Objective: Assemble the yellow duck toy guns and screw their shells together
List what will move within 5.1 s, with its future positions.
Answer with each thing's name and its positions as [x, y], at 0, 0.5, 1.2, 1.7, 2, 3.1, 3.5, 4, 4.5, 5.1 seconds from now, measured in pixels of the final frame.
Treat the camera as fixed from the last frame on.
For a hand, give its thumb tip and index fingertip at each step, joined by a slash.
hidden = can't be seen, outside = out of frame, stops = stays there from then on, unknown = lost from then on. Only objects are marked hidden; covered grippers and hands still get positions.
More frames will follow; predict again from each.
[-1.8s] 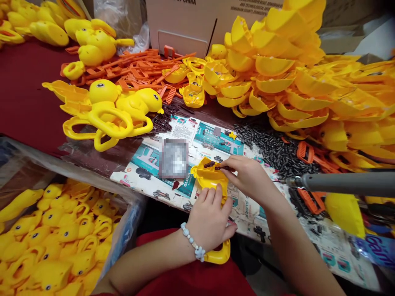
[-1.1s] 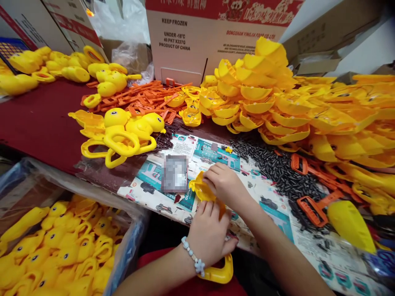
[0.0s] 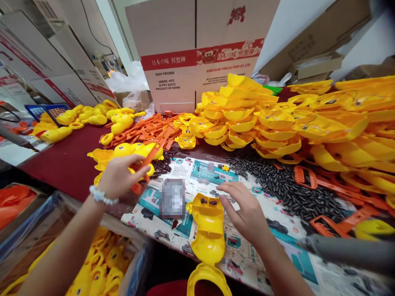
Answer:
yellow duck shell half (inner tray side): [208, 236] [208, 236] [211, 244] [216, 250] [215, 265] [223, 263] [222, 265] [222, 264] [224, 265] [224, 268]
orange trigger lever: [146, 164] [293, 286] [227, 259] [221, 257] [216, 278] [227, 282] [226, 282] [234, 290] outside outside
small dark brown plastic pin: [213, 202] [213, 202] hidden hidden hidden [217, 211] [217, 211] hidden hidden [210, 225]
left hand: [148, 168]/[144, 165] [223, 281]/[230, 273] [200, 207]/[211, 194] [217, 210]/[213, 203] [219, 225]/[217, 223] [215, 213]/[211, 213] [215, 214]/[210, 215] [205, 222]/[207, 216] [206, 224]/[207, 220] [202, 231]/[205, 221]
right hand: [221, 196]/[217, 192] [266, 292]/[277, 272] [223, 248]/[216, 228] [222, 261]/[218, 250] [219, 284]/outside [234, 221]/[231, 220] [223, 238]/[219, 239] [215, 239]/[213, 249] [219, 237]/[211, 242] [214, 231]/[212, 234]

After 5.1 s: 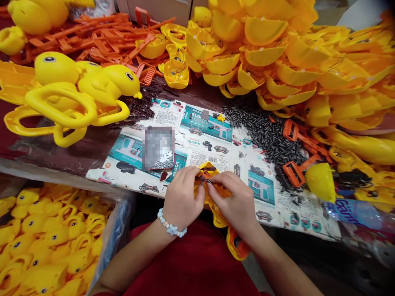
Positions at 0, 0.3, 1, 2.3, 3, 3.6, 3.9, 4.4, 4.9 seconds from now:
yellow duck shell half (inner tray side): [219, 210] [218, 209] [214, 198] [207, 171] [220, 168] stops
orange trigger lever: [238, 241] [234, 240] [231, 235] [194, 183] [205, 194] stops
yellow duck shell half (cover with screw holes): [367, 148] [367, 148] [367, 148] [240, 190] [235, 184] [234, 185] [233, 186] [234, 186] [236, 187]
small dark brown plastic pin: [207, 175] [207, 173] [207, 173] [242, 159] [244, 160] [243, 161] [242, 160] [244, 160] [247, 163]
left hand: [198, 182]/[203, 172] [199, 183]/[203, 175] [195, 181]/[199, 173] [163, 190]/[173, 173] [181, 208]/[193, 195] [180, 209]/[194, 197] [180, 209]/[194, 196] [181, 209]/[195, 196] [200, 215]/[196, 198]
right hand: [211, 181]/[209, 184] [209, 178]/[206, 178] [210, 179]/[213, 170] [290, 169]/[271, 168] [243, 169]/[266, 159] [242, 169]/[265, 162] [241, 170]/[261, 162] [243, 171]/[262, 163] [246, 172]/[270, 166]

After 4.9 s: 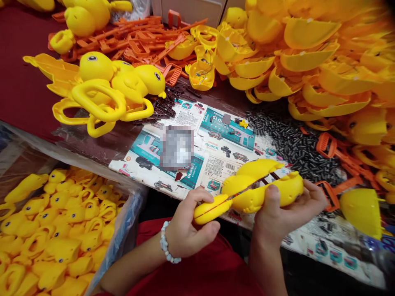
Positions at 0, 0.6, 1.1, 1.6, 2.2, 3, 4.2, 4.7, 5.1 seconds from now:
yellow duck shell half (inner tray side): [242, 177] [268, 161] [169, 295] [203, 177] [231, 210] [230, 211] [228, 207] stops
orange trigger lever: [222, 203] hidden hidden [265, 219] [273, 202] [272, 203] [269, 199] stops
yellow duck shell half (cover with screw holes): [253, 199] [282, 185] [158, 219] [224, 210] [230, 200] [226, 202] [225, 199] stops
small dark brown plastic pin: [274, 175] [208, 214] [127, 260] hidden hidden hidden hidden hidden hidden
right hand: [270, 185]/[301, 182] [235, 209]/[231, 189] [213, 212]/[219, 199] [265, 179]/[261, 196] [208, 218]/[224, 178] [203, 223]/[218, 186] [206, 219]/[224, 183] [207, 216]/[221, 184] [208, 214]/[224, 183]

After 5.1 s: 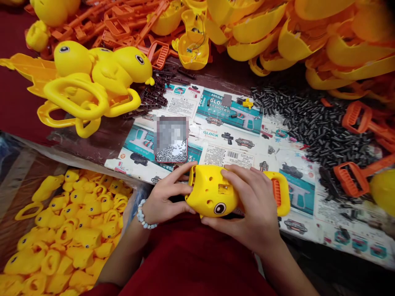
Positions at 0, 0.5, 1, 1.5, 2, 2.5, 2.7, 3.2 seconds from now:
left hand: [197, 209]/[197, 195] [194, 209]/[185, 187] [201, 215]/[199, 171] [201, 217]/[203, 177] [200, 217]/[196, 173] [204, 217]/[200, 176] [203, 216]/[204, 179] [204, 217]/[204, 177]
right hand: [205, 211]/[221, 175] [203, 210]/[219, 177] [204, 216]/[220, 178] [203, 214]/[219, 180] [203, 213]/[218, 180] [207, 218]/[223, 182] stops

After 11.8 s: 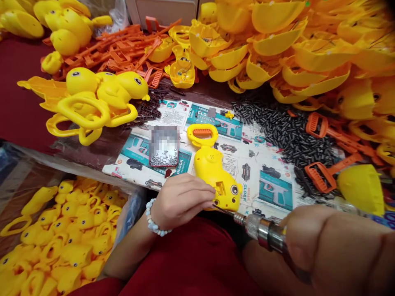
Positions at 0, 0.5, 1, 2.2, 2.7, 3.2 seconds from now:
grey electric screwdriver: hidden hidden [330, 161] hidden hidden [341, 155]
left hand: [214, 203]/[216, 201] [230, 225]/[221, 192] [246, 217]/[236, 186] [171, 155]/[171, 158] [216, 192]/[219, 190] [245, 236]/[235, 195]

